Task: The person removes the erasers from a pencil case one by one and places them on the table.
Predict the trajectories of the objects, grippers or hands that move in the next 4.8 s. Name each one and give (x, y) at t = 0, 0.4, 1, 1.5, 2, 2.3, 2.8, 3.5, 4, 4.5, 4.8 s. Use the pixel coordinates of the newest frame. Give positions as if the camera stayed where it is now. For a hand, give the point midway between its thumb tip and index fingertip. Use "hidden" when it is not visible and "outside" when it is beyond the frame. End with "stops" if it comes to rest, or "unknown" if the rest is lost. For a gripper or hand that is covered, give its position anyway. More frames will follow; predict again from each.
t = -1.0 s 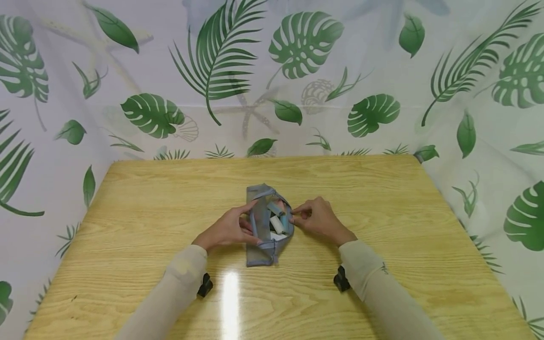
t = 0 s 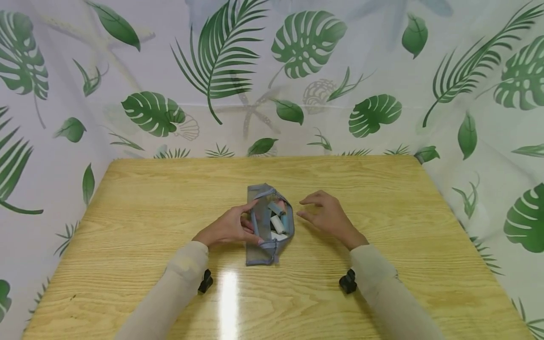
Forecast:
white eraser: (277, 224) (277, 224) (277, 224) (277, 223) (278, 223) (278, 223) (279, 222) (283, 220) (301, 208) (320, 204) (325, 207)
right hand: (304, 207) (302, 210) (291, 222) (289, 224) (288, 225) (289, 225) (292, 222) (296, 218) (313, 209) (329, 204) (334, 206)

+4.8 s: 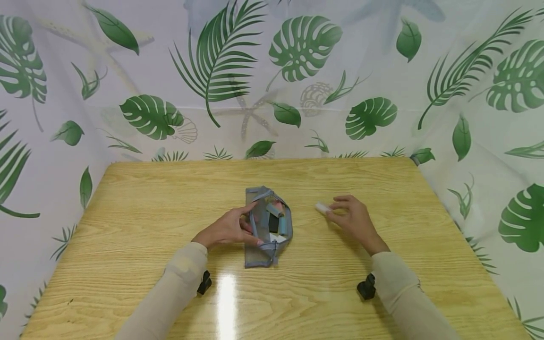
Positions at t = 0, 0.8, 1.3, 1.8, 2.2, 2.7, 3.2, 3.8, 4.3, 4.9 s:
right hand: (332, 208) (335, 211) (335, 212) (335, 211) (331, 206) (320, 202) (309, 203) (296, 206) (289, 210) (286, 211)

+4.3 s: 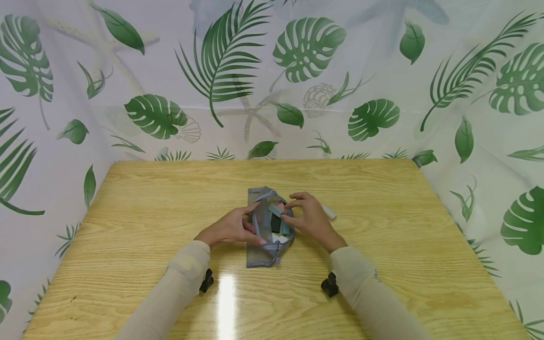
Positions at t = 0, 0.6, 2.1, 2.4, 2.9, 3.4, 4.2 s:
grey-blue eraser: (275, 211) (275, 209) (277, 209) (281, 210) (289, 209) (308, 204) (334, 205)
right hand: (291, 210) (288, 211) (290, 209) (293, 209) (302, 209) (317, 204) (341, 205)

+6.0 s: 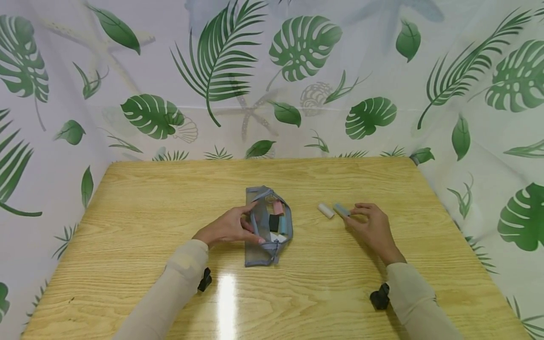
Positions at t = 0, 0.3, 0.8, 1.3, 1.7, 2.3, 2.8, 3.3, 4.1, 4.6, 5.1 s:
right hand: (350, 212) (350, 213) (349, 214) (350, 214) (349, 211) (336, 204) (318, 206) (303, 211) (294, 217) stops

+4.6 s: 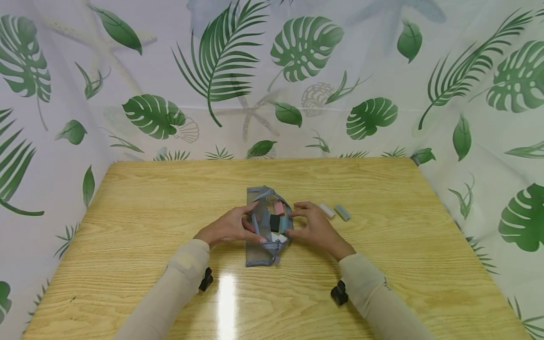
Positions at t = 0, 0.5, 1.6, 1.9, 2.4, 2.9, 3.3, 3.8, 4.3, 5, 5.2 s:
light blue eraser: (284, 224) (284, 224) (288, 218) (292, 214) (308, 200) (323, 193) (330, 191) (333, 194) stops
right hand: (294, 219) (293, 220) (296, 217) (302, 211) (316, 199) (328, 192) (335, 191) stops

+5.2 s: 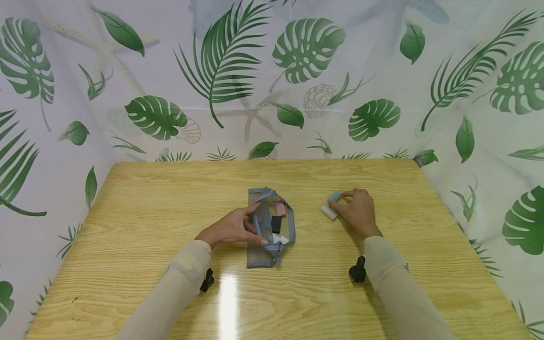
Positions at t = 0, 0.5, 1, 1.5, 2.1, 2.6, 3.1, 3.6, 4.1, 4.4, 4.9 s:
right hand: (339, 196) (334, 191) (318, 194) (304, 202) (296, 209) (292, 210) (291, 210) (291, 210) (291, 209) (294, 208) (302, 208)

